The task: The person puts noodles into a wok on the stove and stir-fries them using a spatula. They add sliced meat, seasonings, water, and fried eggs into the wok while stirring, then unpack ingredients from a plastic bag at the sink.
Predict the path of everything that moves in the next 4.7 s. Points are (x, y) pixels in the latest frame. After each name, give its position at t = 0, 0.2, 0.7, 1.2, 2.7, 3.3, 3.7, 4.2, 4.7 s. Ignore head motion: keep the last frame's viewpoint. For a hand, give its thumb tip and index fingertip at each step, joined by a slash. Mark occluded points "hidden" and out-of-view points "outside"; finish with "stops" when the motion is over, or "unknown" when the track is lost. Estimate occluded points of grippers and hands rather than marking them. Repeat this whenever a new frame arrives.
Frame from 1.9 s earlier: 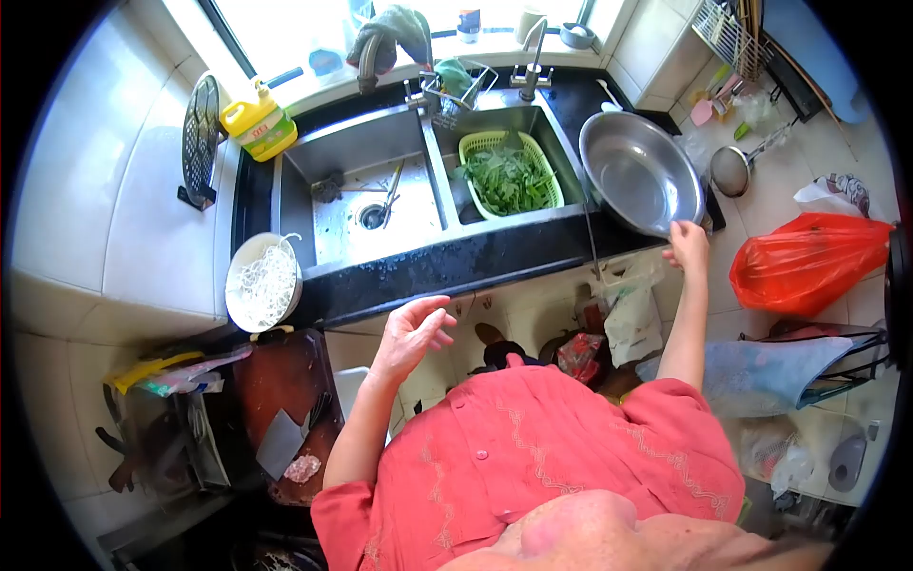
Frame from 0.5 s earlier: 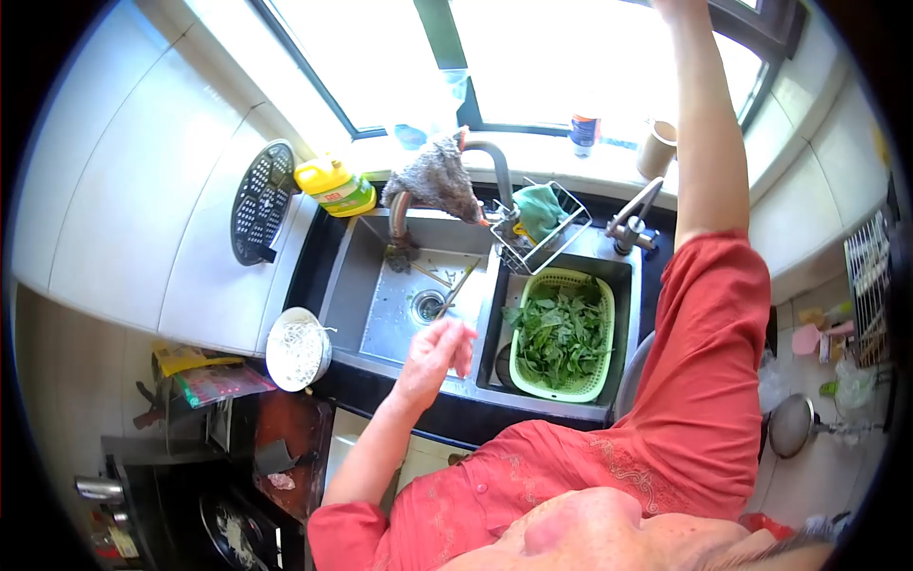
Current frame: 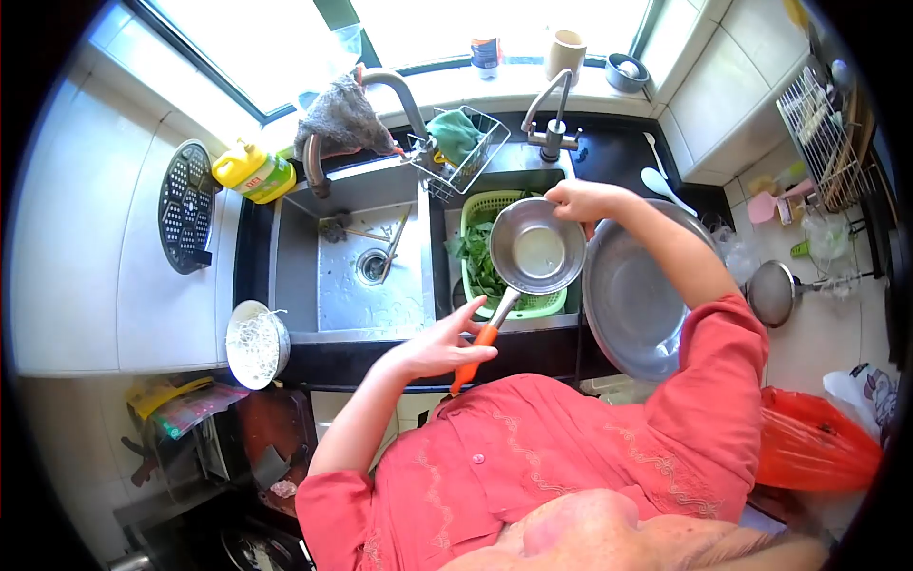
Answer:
small steel saucepan with orange handle: (535, 250) (517, 257) (509, 233) (495, 214) (482, 219) stops
left hand: (489, 350)/(486, 300) (486, 325)/(483, 295) (494, 300)/(489, 276) (473, 275)/(467, 254) (450, 270)/(453, 246) (379, 475)/(370, 463) (342, 565)/(345, 560) outside outside
right hand: (562, 216)/(555, 220) (551, 198)/(556, 202) (578, 144)/(574, 143) (576, 173)/(578, 166) (520, 275)/(530, 266) (417, 464)/(419, 452) (372, 551)/(367, 542) (321, 555)/(316, 551) (301, 553)/(295, 548)

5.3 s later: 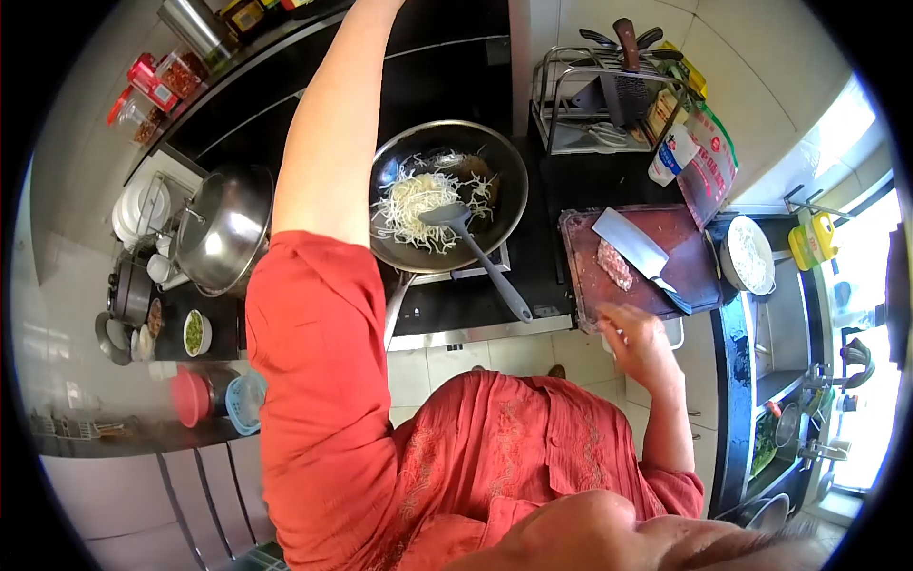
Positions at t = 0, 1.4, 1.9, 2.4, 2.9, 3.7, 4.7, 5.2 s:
steel seasoning cup: hidden (395, 249) (389, 244) (343, 255) (377, 226) outside outside outside
small metal spoon: hidden (400, 252) (411, 243) (415, 158) (383, 235) hidden hidden hidden
left hand: outside (402, 274)/(359, 219) (402, 269)/(354, 211) (364, 270)/(306, 228) (399, 251)/(332, 186) outside (598, 274)/(616, 256) (610, 256)/(607, 251)
right hand: (607, 325)/(606, 309) (424, 242)/(423, 217) (443, 214)/(445, 211) (451, 136)/(453, 136) (422, 194)/(426, 165) (660, 298)/(660, 290) (672, 310)/(677, 303) (661, 315)/(669, 309)

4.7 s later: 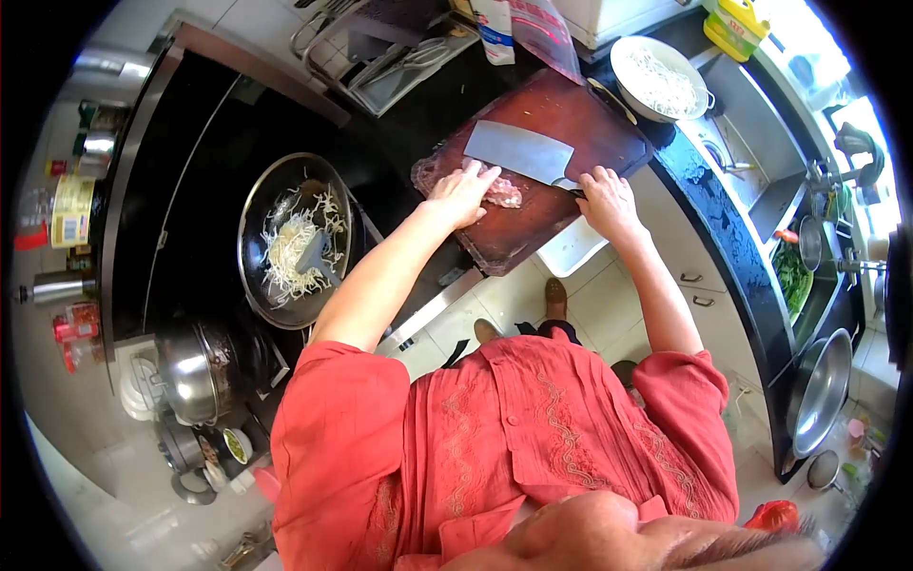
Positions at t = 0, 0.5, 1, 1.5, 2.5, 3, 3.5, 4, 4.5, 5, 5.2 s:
handful of sliced raw meat: (488, 187) (489, 175) (440, 186) (452, 184) (205, 341) (174, 418) stops
gray spatula: (320, 260) (320, 260) (320, 260) (320, 260) (313, 285) (284, 288) (288, 296) (272, 267) (300, 204) (259, 310) (244, 267)
white noodles: (294, 254) (294, 254) (294, 254) (294, 254) (294, 254) (285, 269) (271, 285) (276, 263) (286, 251) (263, 291) (269, 294)
left hand: (477, 210)/(487, 178) (474, 186)/(469, 183) (452, 171)/(462, 167) (479, 164)/(484, 169) (249, 277)/(238, 263) (270, 330)/(266, 319) (304, 367)/(293, 348) (320, 380)/(322, 378) (314, 381)/(327, 370) (314, 380)/(328, 369) (310, 381)/(322, 385)
right hand: (584, 199)/(586, 187) (574, 211)/(579, 200) (553, 213)/(556, 192) (556, 214)/(564, 194) (372, 320)/(343, 299) (322, 293)/(301, 285) (320, 296)/(301, 281) (299, 279)/(296, 262) (326, 186)/(347, 193) (292, 291)/(282, 279) (268, 255)/(264, 242)

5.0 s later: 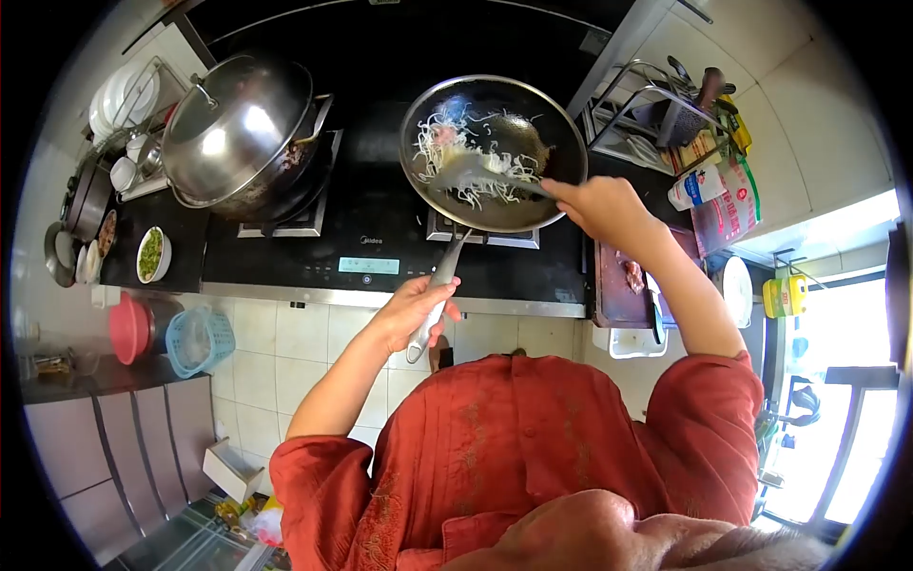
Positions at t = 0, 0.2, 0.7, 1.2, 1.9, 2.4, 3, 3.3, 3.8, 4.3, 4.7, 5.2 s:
steel tap handle: hidden hidden hidden hidden hidden hidden hidden hidden (746, 481) (746, 481) (729, 489) (748, 476)
handful of sliced raw meat: (444, 136) (444, 136) (462, 178) (432, 143) (450, 125) (443, 129) hidden hidden hidden hidden hidden hidden
gray spatula: (502, 177) (537, 137) (536, 209) (529, 114) (524, 181) (486, 121) (522, 188) (530, 209) stops
wok with long steel handle: (492, 153) (492, 153) (493, 152) (491, 151) (494, 150) (489, 152) (501, 158) (511, 160) stops
white noodles: (471, 160) (467, 167) (471, 170) (457, 143) (462, 150) (469, 156) (474, 165) (486, 167) stops
left hand: (454, 284)/(458, 284) (457, 282)/(451, 295) (461, 282)/(453, 295) (464, 280)/(457, 292) (465, 283)/(470, 281) (460, 280)/(452, 294) (452, 290)/(457, 286) (430, 273)/(419, 246) (667, 340)/(675, 324) (737, 445)/(741, 437) (740, 466)/(737, 460) (766, 399)/(764, 388)
right hand: (566, 208)/(555, 187) (579, 165)/(575, 151) (599, 240)/(586, 225) (558, 139)/(563, 134) (569, 236)/(564, 207) (527, 151)/(526, 151) (561, 248)/(556, 208) (582, 269)/(588, 237) (673, 372)/(675, 370) (739, 461)/(738, 460) (735, 491)/(732, 487) (749, 468)/(752, 466)

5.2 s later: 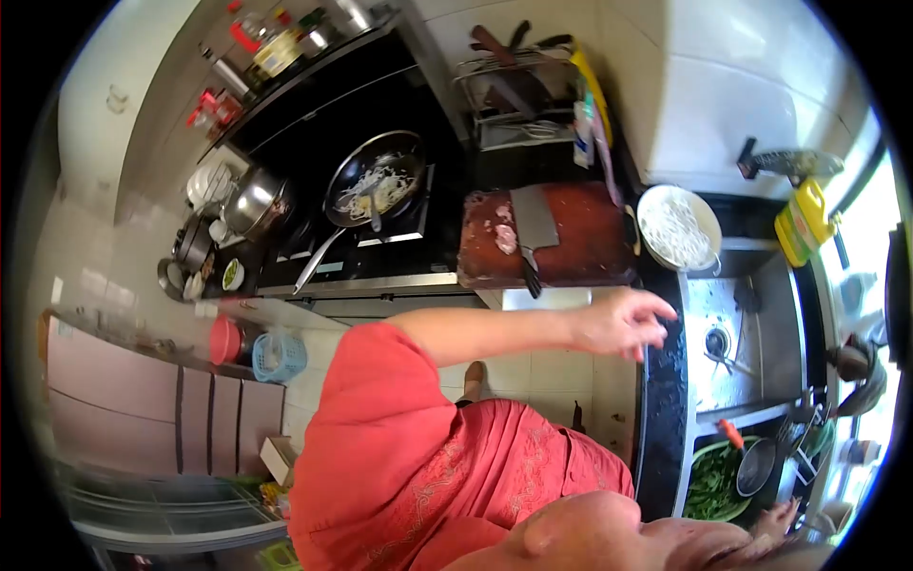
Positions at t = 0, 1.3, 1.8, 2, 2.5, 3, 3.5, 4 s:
gray spatula: (372, 208) (372, 208) (372, 208) (372, 208) (372, 208) (372, 208) (372, 208) (372, 183)
white noodles: (375, 191) (375, 191) (375, 191) (375, 191) (375, 191) (375, 191) (375, 191) (354, 194)
large soy sauce bottle with red cap: (271, 47) (238, 113) (231, 183) (207, 189) (204, 195) (207, 208) (213, 210) (235, 212)
left hand: (659, 332)/(672, 320) (185, 77)/(196, 77) (222, 171)/(229, 167) (249, 192)/(256, 191) (258, 206)/(263, 203) (257, 215)/(262, 213) (262, 222)/(267, 221) (280, 217)/(283, 216)
right hand: (783, 502)/(792, 498) (412, 231)/(413, 220) (314, 165)/(320, 159) (269, 154)/(278, 152) (267, 176)/(277, 174) (268, 177)/(272, 173) (311, 178)/(320, 167) (389, 203)/(389, 188)

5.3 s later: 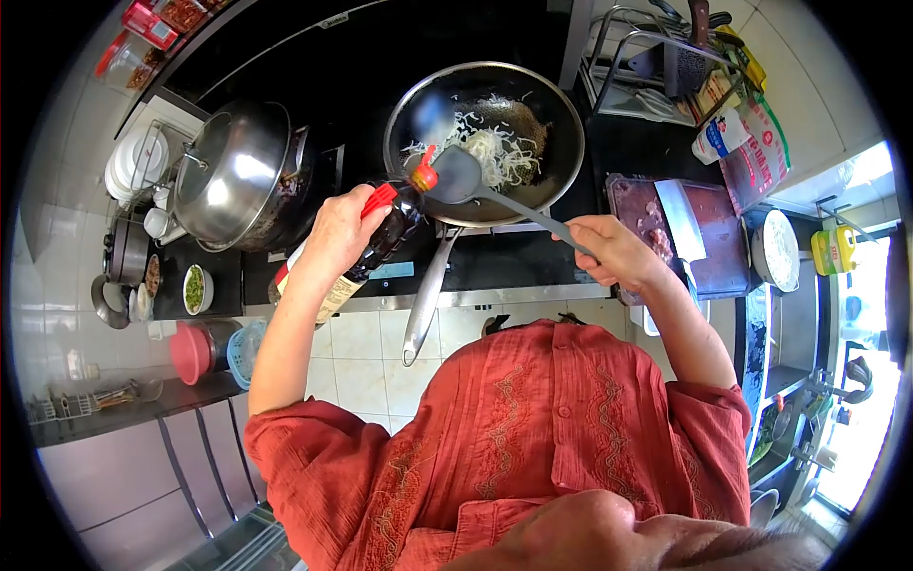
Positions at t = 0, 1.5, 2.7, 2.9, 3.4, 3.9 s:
gray spatula: (514, 207) (536, 165) (617, 292) (617, 292) (540, 194) (517, 181)
large soy sauce bottle with red cap: (354, 246) (338, 227) (345, 246) (198, 102) outside hidden
left hand: (387, 210)/(375, 201) (324, 196)/(321, 191) (280, 210)/(292, 197) (90, 102)/(106, 85) unknown
right hand: (574, 229)/(558, 241) (594, 218)/(596, 196) (327, 208)/outside (552, 109)/(555, 11) (609, 245)/(610, 220) (586, 239)/(563, 199)

